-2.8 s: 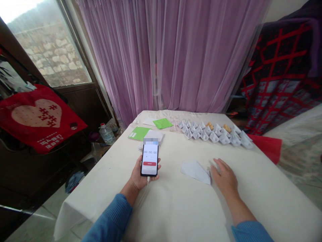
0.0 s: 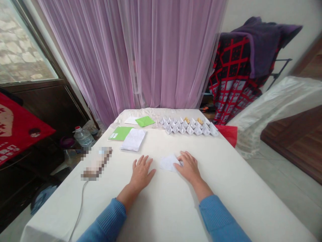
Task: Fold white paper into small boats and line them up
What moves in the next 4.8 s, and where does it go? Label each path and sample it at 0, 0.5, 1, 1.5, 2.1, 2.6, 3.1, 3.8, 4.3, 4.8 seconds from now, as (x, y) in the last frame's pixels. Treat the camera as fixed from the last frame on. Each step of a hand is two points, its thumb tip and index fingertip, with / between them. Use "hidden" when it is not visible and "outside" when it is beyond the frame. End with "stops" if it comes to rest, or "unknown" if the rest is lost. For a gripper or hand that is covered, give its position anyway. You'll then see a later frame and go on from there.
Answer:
partly folded white paper: (170, 163) (163, 159) (163, 159) (166, 158) (166, 159) (170, 160) (167, 160) stops
left hand: (156, 170)/(155, 162) (157, 161)/(155, 155) (153, 161)/(156, 153) (163, 166)/(164, 158) (165, 168)/(165, 159) (166, 165)/(168, 156) (160, 172)/(160, 161) (161, 169)/(165, 165) (165, 173)/(165, 164) (159, 168)/(159, 170)
right hand: (177, 164)/(177, 162) (171, 157)/(170, 160) (170, 159)/(170, 160) (171, 160)/(170, 154) (169, 168)/(170, 157) (176, 173)/(175, 163) (178, 173)/(176, 164) (185, 174)/(170, 163) (176, 167)/(171, 166) (177, 168)/(174, 167)

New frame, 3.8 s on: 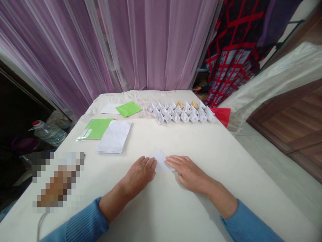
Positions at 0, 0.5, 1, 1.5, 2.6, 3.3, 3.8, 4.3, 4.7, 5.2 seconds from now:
left hand: (152, 170)/(157, 165) (159, 175)/(157, 164) (150, 172)/(151, 173) (150, 168)/(149, 170) (148, 168)/(150, 163) (148, 168)/(150, 162) (149, 168)/(150, 161) (148, 168)/(150, 160) (148, 168)/(150, 168) (154, 167)/(151, 168)
right hand: (182, 173)/(163, 163) (171, 167)/(165, 166) (172, 168)/(168, 167) (170, 162)/(169, 166) (170, 161)/(171, 164) (170, 160)/(171, 164) (170, 161)/(172, 164) (170, 161)/(171, 164) (173, 161)/(168, 163) (161, 166)/(166, 163)

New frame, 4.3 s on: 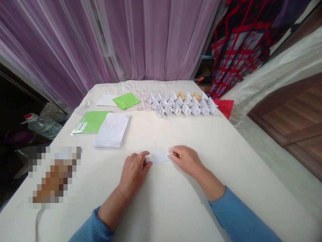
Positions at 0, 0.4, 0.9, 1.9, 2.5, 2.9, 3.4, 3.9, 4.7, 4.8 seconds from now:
partly folded white paper: (158, 157) (159, 156) (159, 156) (159, 157) (161, 156) (165, 158) stops
left hand: (148, 162)/(149, 154) (147, 162)/(150, 162) (154, 161)/(151, 162) (144, 163)/(145, 160) (151, 164)/(153, 163) (165, 175)/(165, 167) (165, 177)/(166, 165) (165, 177)/(166, 165) (170, 179)/(167, 165) (172, 181)/(167, 164)
right hand: (170, 155)/(172, 157) (174, 155)/(169, 157) (161, 160)/(166, 157) (175, 156)/(175, 152) (172, 158)/(169, 156) (174, 162)/(168, 162) (174, 150)/(171, 149) (171, 154)/(169, 154) (172, 156)/(168, 158) (173, 158)/(167, 158)

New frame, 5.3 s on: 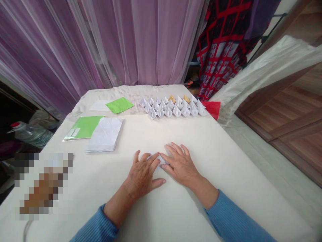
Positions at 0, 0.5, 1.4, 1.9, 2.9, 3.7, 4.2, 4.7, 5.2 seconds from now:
partly folded white paper: (159, 161) (162, 162) (149, 162) (146, 163) (147, 164) (146, 164) (147, 164) (150, 164) (150, 163)
left hand: (164, 181)/(160, 163) (167, 176)/(163, 157) (134, 169)/(144, 164) (135, 164)/(132, 159) (138, 162)/(140, 164) (139, 164)/(139, 167) (136, 177)/(139, 168) (136, 176)/(139, 167) (136, 167)/(140, 165)
right hand: (162, 165)/(160, 155) (167, 166)/(165, 157) (162, 167)/(162, 166) (159, 179)/(150, 166) (159, 178)/(151, 166) (159, 177)/(150, 166) (160, 176)/(151, 165) (166, 174)/(157, 164) (164, 174)/(157, 164)

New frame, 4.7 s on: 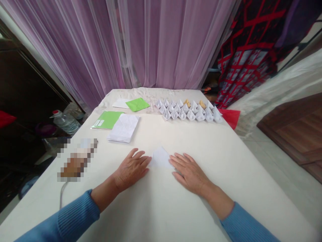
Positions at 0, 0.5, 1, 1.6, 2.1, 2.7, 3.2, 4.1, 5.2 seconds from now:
partly folded white paper: (160, 159) (161, 158) (160, 157) (160, 157) (158, 157) (160, 158) (162, 156) (168, 152) (162, 152)
left hand: (147, 167)/(151, 160) (148, 159)/(151, 159) (150, 161)/(151, 163) (149, 158)/(147, 162) (147, 158)/(147, 157) (145, 159)/(148, 159) (156, 160)/(157, 149) (161, 152)/(163, 150) (161, 168)/(166, 162)
right hand: (175, 172)/(167, 161) (173, 171)/(167, 160) (172, 162)/(169, 163) (173, 159)/(174, 163) (168, 166)/(159, 158) (173, 171)/(170, 160) (174, 167)/(171, 159) (175, 156)/(171, 154) (174, 160)/(172, 163)

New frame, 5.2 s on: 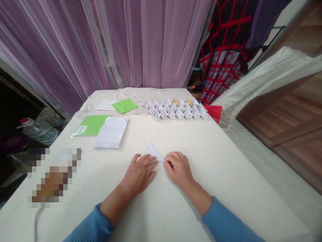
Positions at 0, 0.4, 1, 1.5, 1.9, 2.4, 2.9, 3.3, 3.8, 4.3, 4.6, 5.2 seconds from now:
left hand: (155, 171)/(159, 164) (154, 172)/(159, 164) (155, 172)/(161, 165) (156, 172)/(161, 165) (153, 172)/(156, 162) (156, 167)/(155, 162) (150, 162)/(155, 158) (157, 161)/(163, 152) (158, 160)/(163, 150) (159, 160)/(162, 150) (155, 166)/(160, 154) (149, 165)/(152, 158)
right hand: (167, 161)/(165, 164) (167, 161)/(166, 163) (166, 160)/(166, 157) (169, 161)/(166, 159) (165, 169)/(161, 166) (167, 144)/(164, 142) (168, 148)/(166, 149) (169, 151)/(166, 152) (171, 153)/(166, 155) (169, 156)/(165, 153) stops

